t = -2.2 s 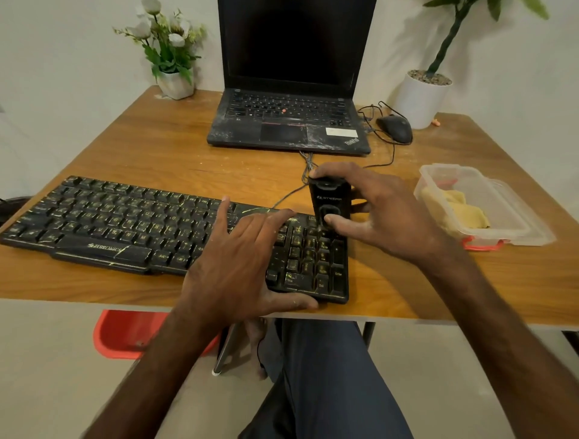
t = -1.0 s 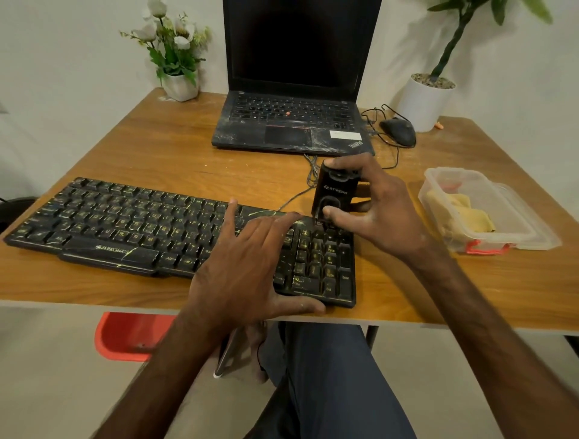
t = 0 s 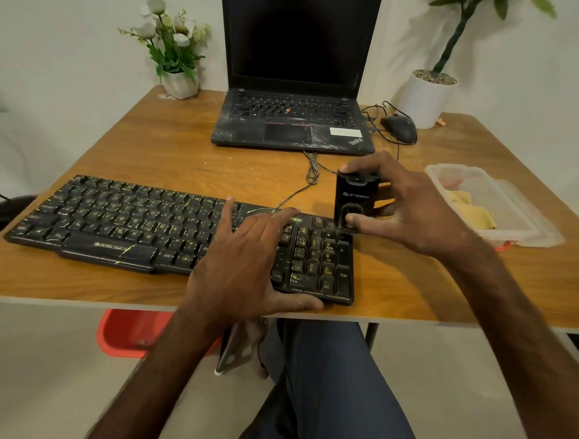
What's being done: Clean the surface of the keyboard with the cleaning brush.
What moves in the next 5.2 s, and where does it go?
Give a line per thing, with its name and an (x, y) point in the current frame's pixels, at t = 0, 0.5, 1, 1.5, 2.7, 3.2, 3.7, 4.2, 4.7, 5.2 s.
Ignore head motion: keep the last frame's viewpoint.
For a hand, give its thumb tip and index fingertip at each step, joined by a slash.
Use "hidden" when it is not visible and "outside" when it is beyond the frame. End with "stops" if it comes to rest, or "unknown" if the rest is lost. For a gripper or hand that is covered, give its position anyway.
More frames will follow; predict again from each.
black cleaning brush: (356, 200) (353, 206) (332, 253) (331, 233) (369, 191) (350, 190) (325, 233) (335, 241) (306, 242) (321, 264)
right hand: (347, 217)/(346, 167) (343, 223)/(348, 172) (326, 270)/(325, 214) (324, 250)/(325, 198) (367, 198)/(391, 161) (336, 205)/(359, 155) (319, 250)/(318, 196) (329, 258)/(333, 205) (300, 255)/(294, 202) (317, 278)/(301, 223)

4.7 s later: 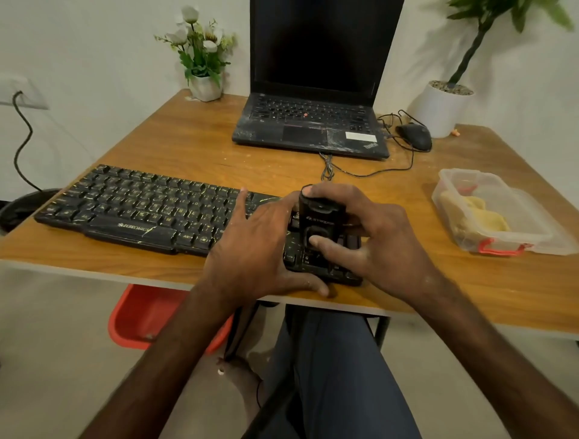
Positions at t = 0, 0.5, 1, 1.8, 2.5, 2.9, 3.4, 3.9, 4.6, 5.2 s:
black cleaning brush: (321, 226) (335, 247) (331, 242) (325, 228) (324, 205) (321, 202) (321, 198) (321, 194) (325, 185) (313, 181)
left hand: (332, 288)/(300, 197) (329, 289)/(300, 192) (331, 287)/(302, 194) (329, 287)/(297, 195) (331, 284)/(298, 189) (333, 280)/(296, 186) (334, 279)/(293, 178) (335, 279)/(293, 176) (335, 282)/(293, 174) (277, 231)/(239, 159)
right hand: (314, 240)/(312, 187) (330, 261)/(318, 206) (325, 256)/(313, 200) (320, 246)/(309, 189) (316, 224)/(321, 174) (315, 216)/(315, 168) (315, 213)/(314, 164) (314, 212)/(314, 164) (318, 201)/(319, 152) (308, 198)/(307, 151)

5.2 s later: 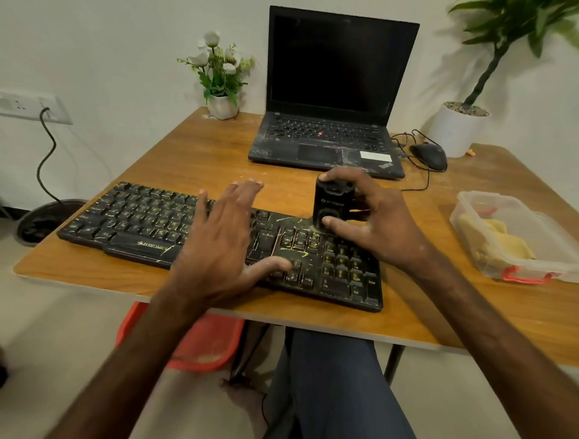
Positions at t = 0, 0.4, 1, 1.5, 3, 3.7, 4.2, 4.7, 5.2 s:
black cleaning brush: (332, 205) (311, 191) (292, 186) (302, 191) (325, 202) (299, 187) (307, 193) (342, 186) (325, 199)
left hand: (296, 255)/(259, 181) (299, 266)/(262, 192) (298, 266)/(260, 193) (299, 283)/(259, 190) (300, 288)/(263, 188) stops
right hand: (326, 221)/(327, 174) (304, 207)/(305, 160) (286, 198)/(285, 152) (297, 205)/(297, 159) (318, 219)/(320, 172) (293, 201)/(291, 156) (299, 208)/(301, 161) (332, 200)/(351, 149) (315, 218)/(320, 166)

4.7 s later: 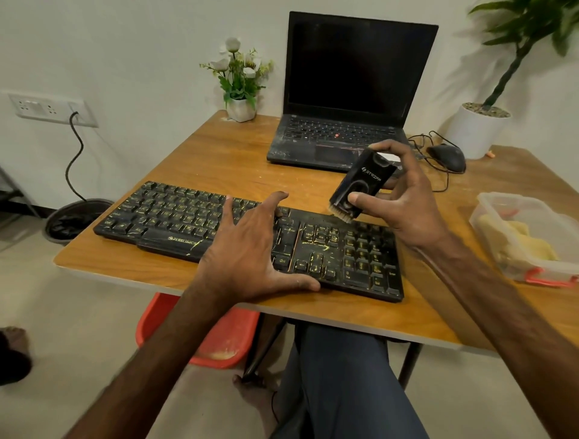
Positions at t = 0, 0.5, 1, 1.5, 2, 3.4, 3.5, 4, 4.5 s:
black cleaning brush: (362, 185) (346, 197) (339, 222) (323, 221) (329, 204) (337, 205) (327, 222) (316, 222) (317, 221)
right hand: (351, 199)/(371, 149) (335, 216)/(341, 165) (334, 237)/(334, 186) (320, 237)/(314, 187) (323, 222)/(321, 173) (329, 223)/(329, 173) (324, 240)/(320, 191) (315, 238)/(306, 190) (315, 235)/(308, 190)

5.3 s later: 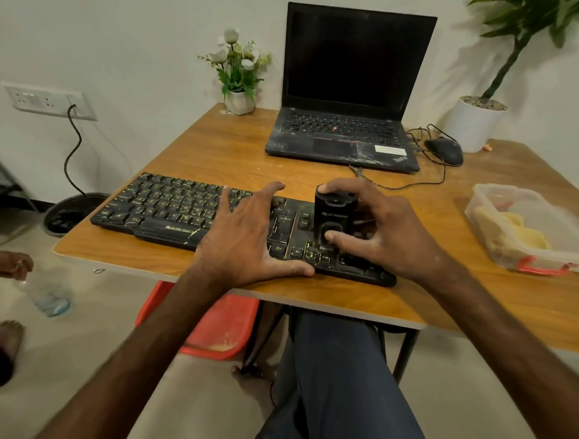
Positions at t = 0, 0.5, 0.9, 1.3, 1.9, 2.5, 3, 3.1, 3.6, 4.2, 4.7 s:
black cleaning brush: (334, 218) (321, 216) (318, 228) (322, 211) (314, 215) (313, 212) (323, 241) (341, 224) (339, 228) (326, 217) (323, 218)
right hand: (328, 235)/(326, 187) (315, 232)/(312, 183) (313, 240)/(307, 192) (316, 227)/(313, 179) (308, 231)/(304, 183) (306, 227)/(300, 178) (319, 258)/(314, 205) (332, 241)/(332, 191) (332, 245)/(331, 193) (320, 235)/(322, 182) (317, 237)/(322, 179)

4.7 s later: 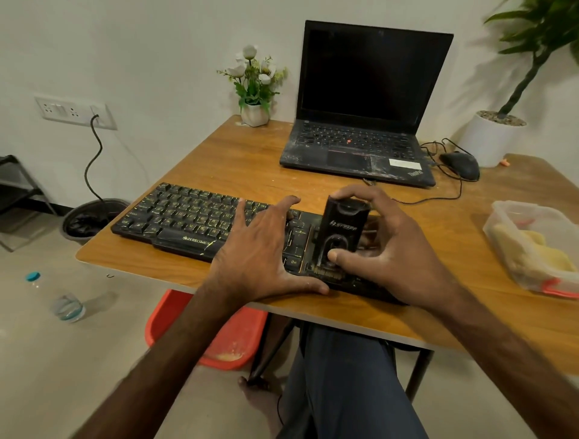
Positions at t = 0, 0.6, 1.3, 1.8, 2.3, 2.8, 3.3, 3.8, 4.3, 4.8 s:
black cleaning brush: (340, 234) (330, 238) (334, 237) (342, 233) (352, 219) (350, 218) (334, 237) (348, 226) (349, 243) (354, 213)
left hand: (328, 288)/(297, 196) (330, 286)/(298, 195) (329, 288)/(298, 194) (329, 287)/(297, 194) (329, 287)/(298, 195) (329, 288)/(298, 193) (328, 285)/(295, 194) (328, 282)/(296, 197) (328, 274)/(296, 196) (329, 276)/(297, 195)
right hand: (333, 253)/(340, 195) (325, 255)/(326, 198) (324, 255)/(324, 200) (336, 248)/(339, 208) (338, 237)/(355, 191) (340, 234)/(358, 181) (324, 260)/(332, 203) (336, 245)/(345, 194) (340, 264)/(346, 212) (344, 230)/(355, 179)

